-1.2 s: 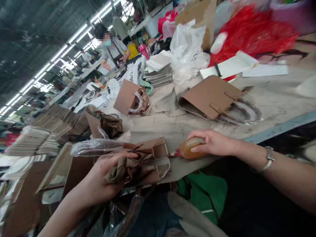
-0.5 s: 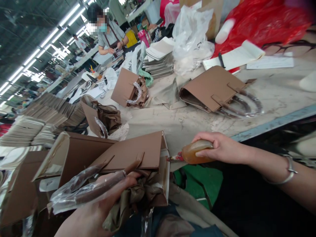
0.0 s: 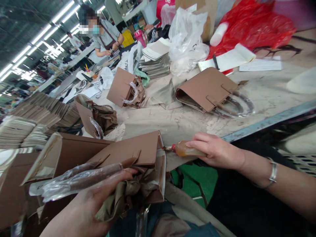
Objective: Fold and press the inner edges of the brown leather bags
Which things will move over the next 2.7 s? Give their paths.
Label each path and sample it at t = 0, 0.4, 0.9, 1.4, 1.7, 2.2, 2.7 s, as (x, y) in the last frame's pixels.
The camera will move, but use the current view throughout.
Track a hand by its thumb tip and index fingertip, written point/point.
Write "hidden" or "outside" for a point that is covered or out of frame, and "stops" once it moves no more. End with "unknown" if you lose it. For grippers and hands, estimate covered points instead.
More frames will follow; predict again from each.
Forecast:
left hand: (114, 205)/(132, 173) (116, 199)/(132, 169) (118, 195)/(134, 167) (114, 195)/(133, 168) (115, 192)/(135, 166) (114, 196)/(133, 168) (113, 199)/(134, 170)
right hand: (197, 151)/(186, 148) (199, 151)/(186, 148) (196, 151)/(186, 146) (196, 149)/(186, 146) (191, 147)/(187, 140) (191, 152)/(187, 144) (193, 154)/(190, 147)

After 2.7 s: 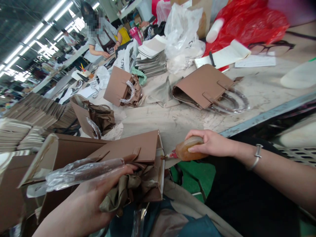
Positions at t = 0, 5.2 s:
left hand: (111, 197)/(132, 168) outside

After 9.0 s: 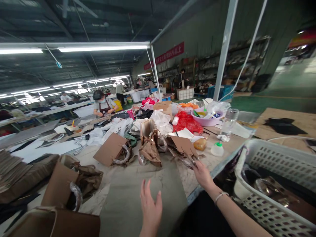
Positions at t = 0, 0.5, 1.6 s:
brown leather bag with metal clasp: (183, 149) (181, 159) (168, 220)
left hand: (156, 191)/(150, 180) (180, 207)/(175, 191) (131, 210)/(134, 213)
right hand: (193, 164)/(191, 166) (214, 175)/(209, 169) (199, 173)/(191, 171)

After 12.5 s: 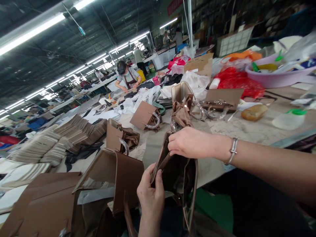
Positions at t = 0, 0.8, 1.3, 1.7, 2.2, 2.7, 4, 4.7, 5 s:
left hand: (159, 173)/(157, 165) (163, 173)/(162, 165) (162, 172)/(162, 165) (163, 170)/(162, 165) (159, 169)/(159, 163) (158, 169)/(158, 161) (160, 149)/(157, 158) (160, 149)/(159, 154) (165, 144)/(163, 142)
right hand: (172, 153)/(176, 151) (169, 148)/(173, 148) (168, 147)/(172, 147) (168, 148)/(168, 142) (166, 146)/(169, 144) (166, 147)/(168, 144) (170, 138)/(169, 136) (170, 136)/(170, 138) (168, 135)/(170, 137)

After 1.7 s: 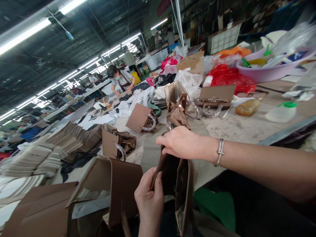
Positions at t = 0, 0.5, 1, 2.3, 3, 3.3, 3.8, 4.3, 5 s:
left hand: (160, 175)/(159, 169) (156, 174)/(156, 167) (155, 175)/(155, 165) (156, 153)/(154, 162) (156, 153)/(155, 158) (161, 147)/(159, 145) (159, 144)/(159, 147) (161, 142)/(160, 146) (166, 138)/(164, 145)
right hand: (164, 151)/(164, 145) (162, 149)/(165, 147) (161, 150)/(164, 147) (165, 141)/(164, 139) (165, 138)/(165, 140) (163, 138)/(165, 139) (167, 136)/(155, 130) (166, 134)/(153, 127) (193, 149)/(188, 126)

